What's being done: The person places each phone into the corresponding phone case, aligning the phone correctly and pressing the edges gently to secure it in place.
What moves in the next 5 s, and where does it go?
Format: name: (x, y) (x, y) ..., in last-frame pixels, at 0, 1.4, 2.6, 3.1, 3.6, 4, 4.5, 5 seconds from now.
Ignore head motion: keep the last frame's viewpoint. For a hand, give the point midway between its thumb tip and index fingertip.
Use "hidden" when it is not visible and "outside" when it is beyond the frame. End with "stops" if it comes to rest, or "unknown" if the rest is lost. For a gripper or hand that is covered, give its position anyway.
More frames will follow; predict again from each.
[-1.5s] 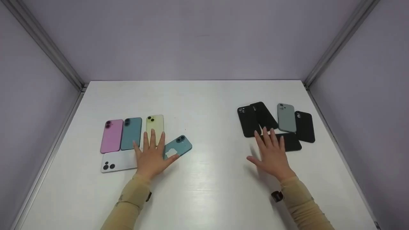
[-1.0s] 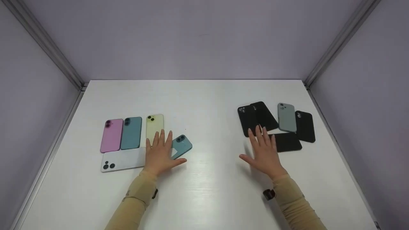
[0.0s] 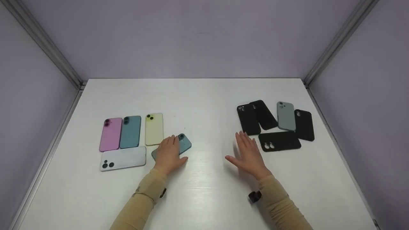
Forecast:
teal phone with white sticker: (172, 148) (172, 148) (172, 148) (170, 147) (171, 146) (177, 143) (186, 146) (189, 148)
left hand: (183, 145) (177, 146) (179, 147) (180, 149) (177, 143) (182, 138) (193, 141) (196, 144)
right hand: (232, 144) (221, 146) (212, 145) (211, 143) (209, 140) stops

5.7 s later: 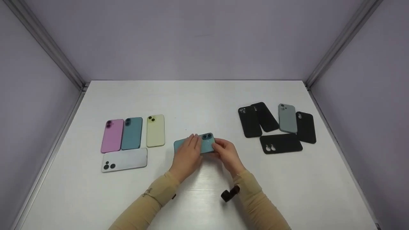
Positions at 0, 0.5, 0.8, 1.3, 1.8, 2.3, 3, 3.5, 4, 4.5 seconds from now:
teal phone with white sticker: (194, 144) (201, 144) (202, 146) (202, 149) (206, 151) stops
left hand: (201, 144) (196, 138) (198, 140) (201, 145) (204, 149) stops
right hand: (212, 140) (218, 137) (219, 136) (219, 136) (221, 134) (223, 132) (241, 132) (264, 129) (290, 125) (304, 126)

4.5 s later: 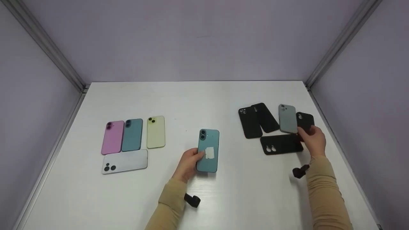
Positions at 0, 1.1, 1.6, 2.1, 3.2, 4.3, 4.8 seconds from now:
black phone case: (306, 128) (306, 127) (306, 127) (306, 127) (308, 128) (310, 120) (293, 119)
right hand: (305, 126) (308, 133) (307, 134) (307, 135) (310, 134) (318, 124) (299, 124)

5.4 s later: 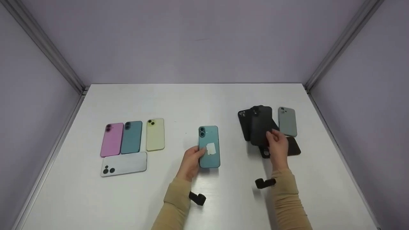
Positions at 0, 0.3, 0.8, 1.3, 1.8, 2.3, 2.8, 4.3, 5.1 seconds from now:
teal phone with white sticker: (209, 147) (211, 146) (213, 143) (214, 143) (215, 143) (217, 142) (217, 142) (221, 145) (225, 141)
black phone case: (261, 126) (249, 129) (231, 133) (221, 138) (218, 140) (217, 141) (217, 141) (221, 144) (225, 141)
left hand: (207, 147) (209, 145) (212, 142) (212, 142) (213, 142) (213, 143) (214, 143) (217, 144) (208, 138)
right hand: (270, 130) (256, 133) (241, 136) (230, 140) (227, 142) (227, 143) (227, 142) (225, 140) (231, 139)

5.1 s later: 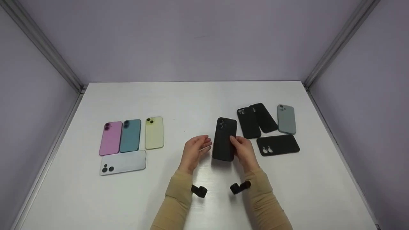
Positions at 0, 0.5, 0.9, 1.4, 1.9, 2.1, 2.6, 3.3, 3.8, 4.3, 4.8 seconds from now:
left hand: (207, 136) (212, 140) (221, 145) (220, 145) (218, 145) (216, 146) (214, 146) (214, 146) (213, 144) (210, 137) (207, 138)
right hand: (230, 137) (233, 134) (234, 135) (229, 134) (230, 133) (236, 128) (240, 125) (241, 128) (242, 129) stops

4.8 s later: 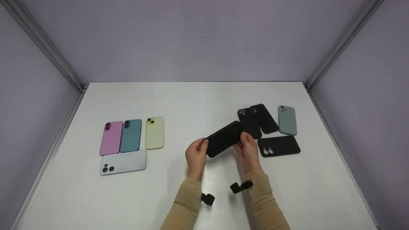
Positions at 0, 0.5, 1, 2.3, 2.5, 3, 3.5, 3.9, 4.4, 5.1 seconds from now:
right hand: (242, 132) (242, 128) (239, 126) (240, 126) (238, 129) (229, 135) (221, 140) (224, 138) stops

